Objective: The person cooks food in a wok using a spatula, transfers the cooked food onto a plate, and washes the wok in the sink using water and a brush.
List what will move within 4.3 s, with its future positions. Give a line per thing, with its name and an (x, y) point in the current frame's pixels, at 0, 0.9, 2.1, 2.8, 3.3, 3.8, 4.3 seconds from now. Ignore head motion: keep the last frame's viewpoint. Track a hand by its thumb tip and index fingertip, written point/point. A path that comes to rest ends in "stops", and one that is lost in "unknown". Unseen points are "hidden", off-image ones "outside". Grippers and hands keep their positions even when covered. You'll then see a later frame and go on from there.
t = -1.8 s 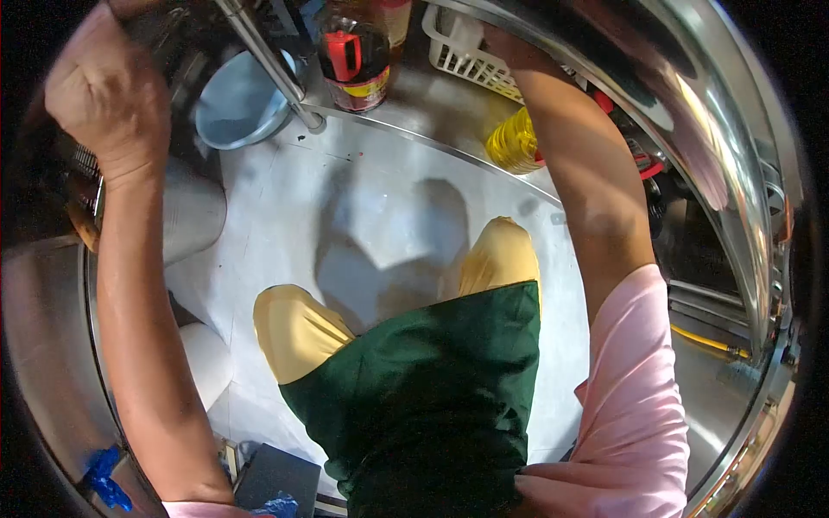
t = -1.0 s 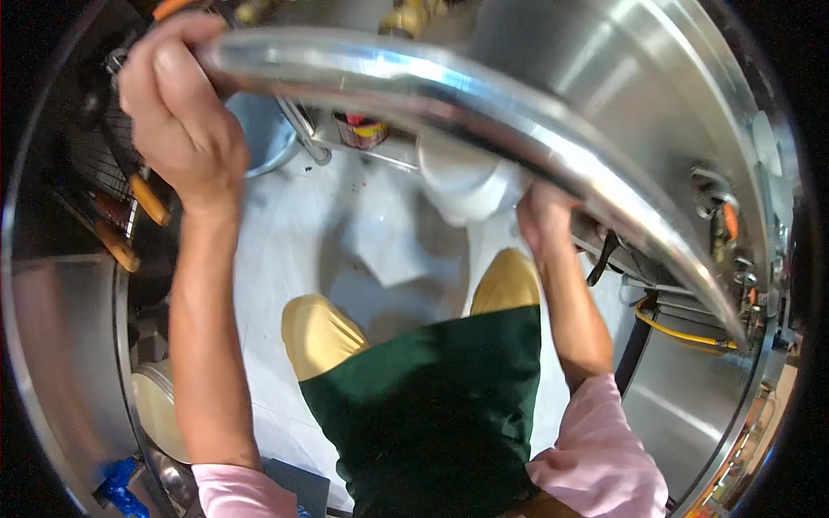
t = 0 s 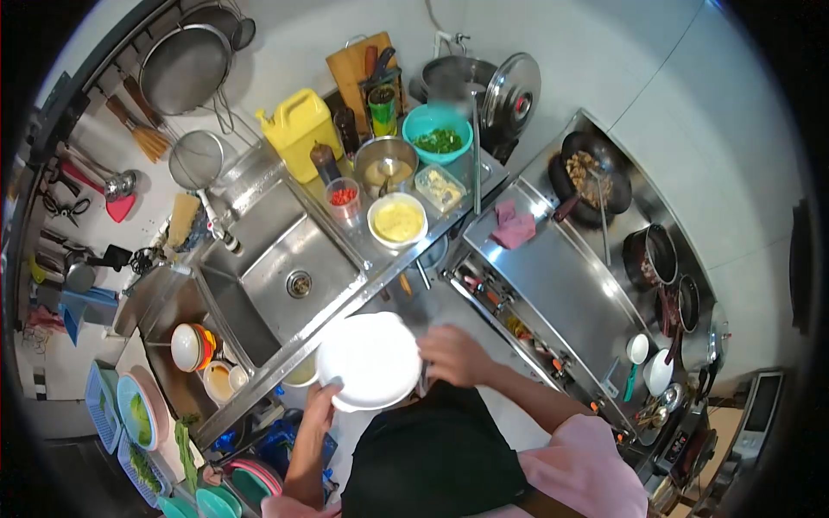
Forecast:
white plate: (369, 360) (259, 307) (292, 315) (291, 308) (206, 298) (293, 306) (295, 303)
long-handled steel ladle: (475, 149) (468, 99) (415, 149) (316, 271) (309, 253) (380, 149) (464, 73)
left hand: (340, 385)/(342, 376) (251, 341)/(251, 339) (282, 326)/(283, 327) (277, 330)/(280, 332) (177, 314)/(181, 313) (291, 328)/(291, 332) (297, 330)/(295, 330)
right hand: (436, 365)/(434, 351) (473, 115)/(476, 116) (476, 244)/(456, 233) (341, 325)/(344, 316) (363, 313)/(353, 299) (397, 337)/(403, 324) (470, 174)/(473, 169)

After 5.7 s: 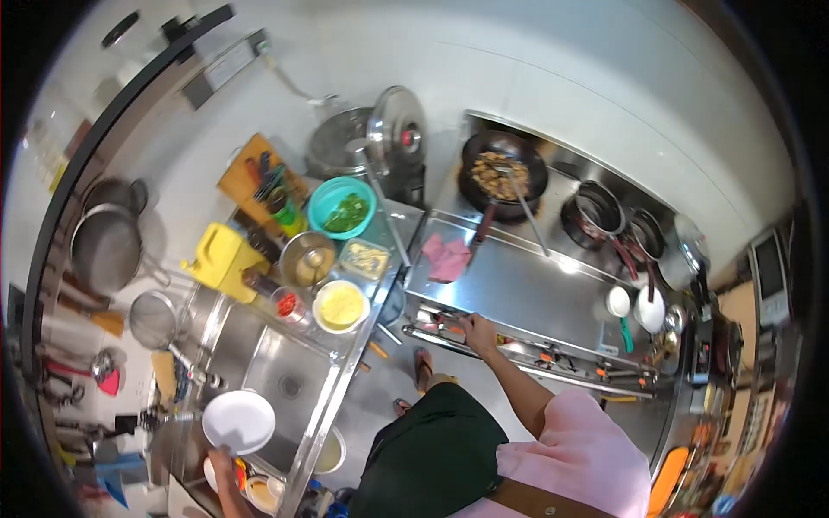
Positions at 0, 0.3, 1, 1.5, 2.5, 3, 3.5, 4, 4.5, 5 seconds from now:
white plate: (238, 422) (368, 373) (534, 297) stops
long metal spatula: (525, 207) (525, 207) (525, 207) (543, 180) (537, 170) (549, 155) (518, 150) (542, 173) (534, 165) (531, 164)
left hand: (223, 443)/(227, 446) (345, 401)/(346, 402) (522, 311)/(520, 317) (472, 311)/(471, 312) (439, 298)/(440, 297) (439, 296)/(440, 295) (446, 290)/(447, 289) (465, 260)/(467, 260) (436, 317)/(435, 316) (439, 328)/(437, 327)
right hand: (463, 319)/(470, 323) (507, 333)/(505, 336) (574, 259)/(572, 259) (576, 207)/(574, 204) (569, 172)/(574, 173) (583, 149)/(583, 149) (546, 158)/(540, 150) (581, 197)/(572, 188) (578, 177)/(570, 174) (575, 162)/(574, 164)

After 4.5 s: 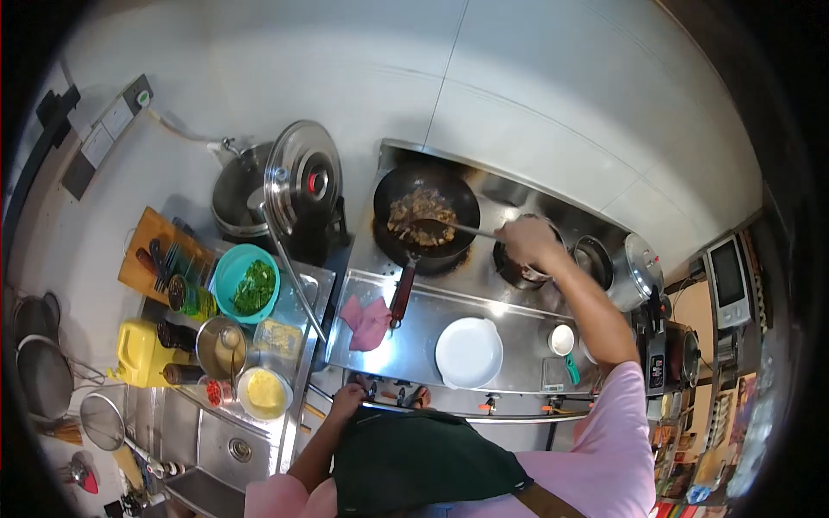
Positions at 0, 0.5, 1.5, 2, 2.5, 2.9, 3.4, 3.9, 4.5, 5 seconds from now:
long metal spatula: (460, 229) (454, 224) (467, 230) (509, 254) (461, 293) (472, 329) (487, 364) (497, 381) (496, 406) (521, 402)
black wok with red handle: (425, 211) (425, 211) (426, 213) (427, 230) (431, 241) (449, 269) (465, 295) (455, 275) (441, 252) (440, 250)
left hand: (363, 392)/(362, 388) (368, 399)/(366, 395) (422, 295)/(416, 301) (422, 338)/(418, 342) (395, 347)/(391, 347) (386, 366)/(381, 362) (390, 384)/(384, 382) (387, 369)/(382, 369) (389, 354)/(385, 357) (389, 352)/(385, 354)
right hand: (516, 247)/(505, 240) (513, 224)/(511, 223) (513, 263)/(508, 249) (547, 252)/(552, 257) (488, 332)/(489, 325) (494, 371)/(498, 364) (505, 410)/(507, 400) (513, 437)/(517, 426) (521, 436)/(522, 434) (555, 416)/(557, 410)

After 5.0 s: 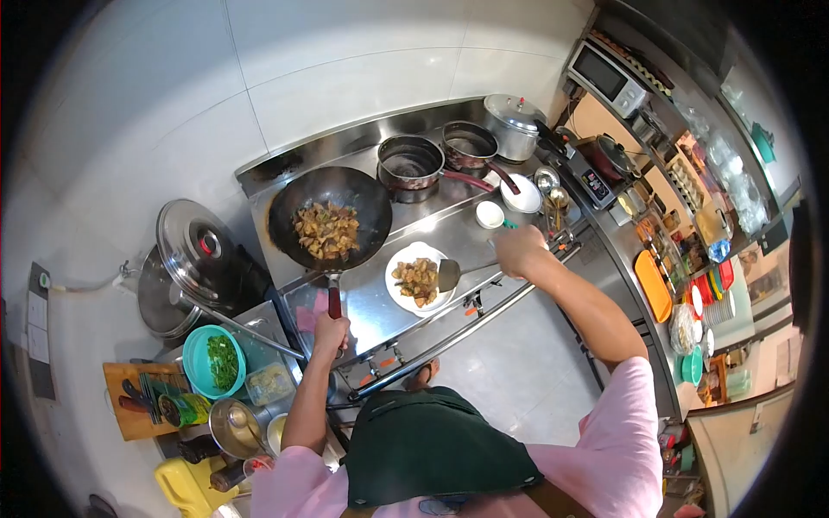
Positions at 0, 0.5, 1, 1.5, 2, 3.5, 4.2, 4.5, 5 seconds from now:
long metal spatula: (471, 271) (443, 228) (367, 220) (384, 233) (438, 256) (491, 271) (389, 225) (364, 234) (400, 243)
black wok with red handle: (332, 219) (328, 218) (331, 217) (343, 217) (356, 219) (338, 213) (332, 212) (336, 211) (344, 218)
right hand: (514, 263)/(512, 258) (516, 245)/(516, 246) (415, 225)/(415, 222) (433, 252)/(433, 247) (494, 285)/(492, 278) (544, 282)/(544, 277) (433, 209)/(441, 215) (408, 250)/(408, 247) (448, 263)/(446, 257)

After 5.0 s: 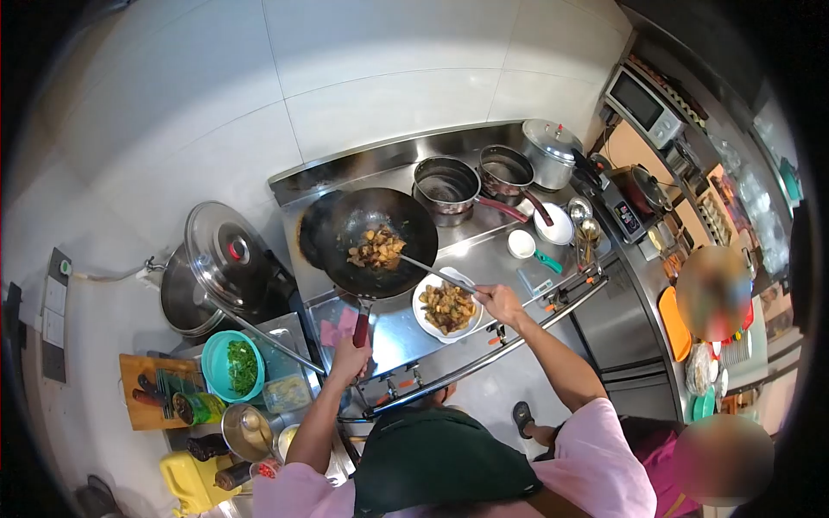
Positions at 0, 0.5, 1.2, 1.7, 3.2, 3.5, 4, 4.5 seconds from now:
long metal spatula: (431, 271) (490, 310) (492, 306) (497, 302) (400, 249) (433, 267) (486, 316) (494, 304)
right hand: (477, 295)/(476, 288) (539, 341)/(537, 334) (537, 310)/(544, 309) (547, 331)/(550, 329) (448, 276)/(447, 270) (489, 300)/(487, 294) (544, 340)/(542, 333) (532, 309)/(541, 307)

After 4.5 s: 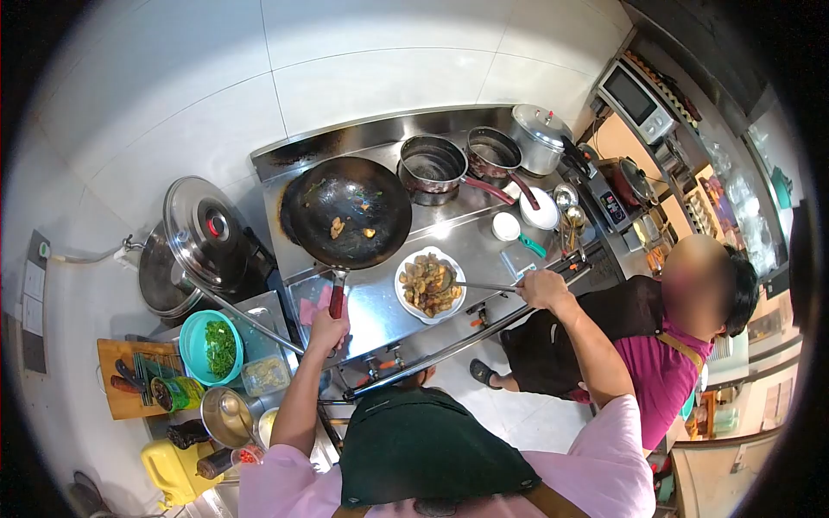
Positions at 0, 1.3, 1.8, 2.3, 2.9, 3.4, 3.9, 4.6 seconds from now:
long metal spatula: (479, 285) (412, 198) (363, 203) (378, 214) (383, 211) (412, 216) (427, 253) (463, 243)
black wok with red handle: (350, 214) (352, 211) (348, 210) (356, 212) (362, 211) (363, 213) (371, 207) (398, 210)
right hand: (519, 291)/(527, 289) (453, 198)/(450, 193) (405, 211)/(406, 208) (444, 224)/(430, 216) (443, 248)/(430, 224) (462, 258)/(457, 238) (476, 302)/(470, 286) (508, 304)/(503, 276)

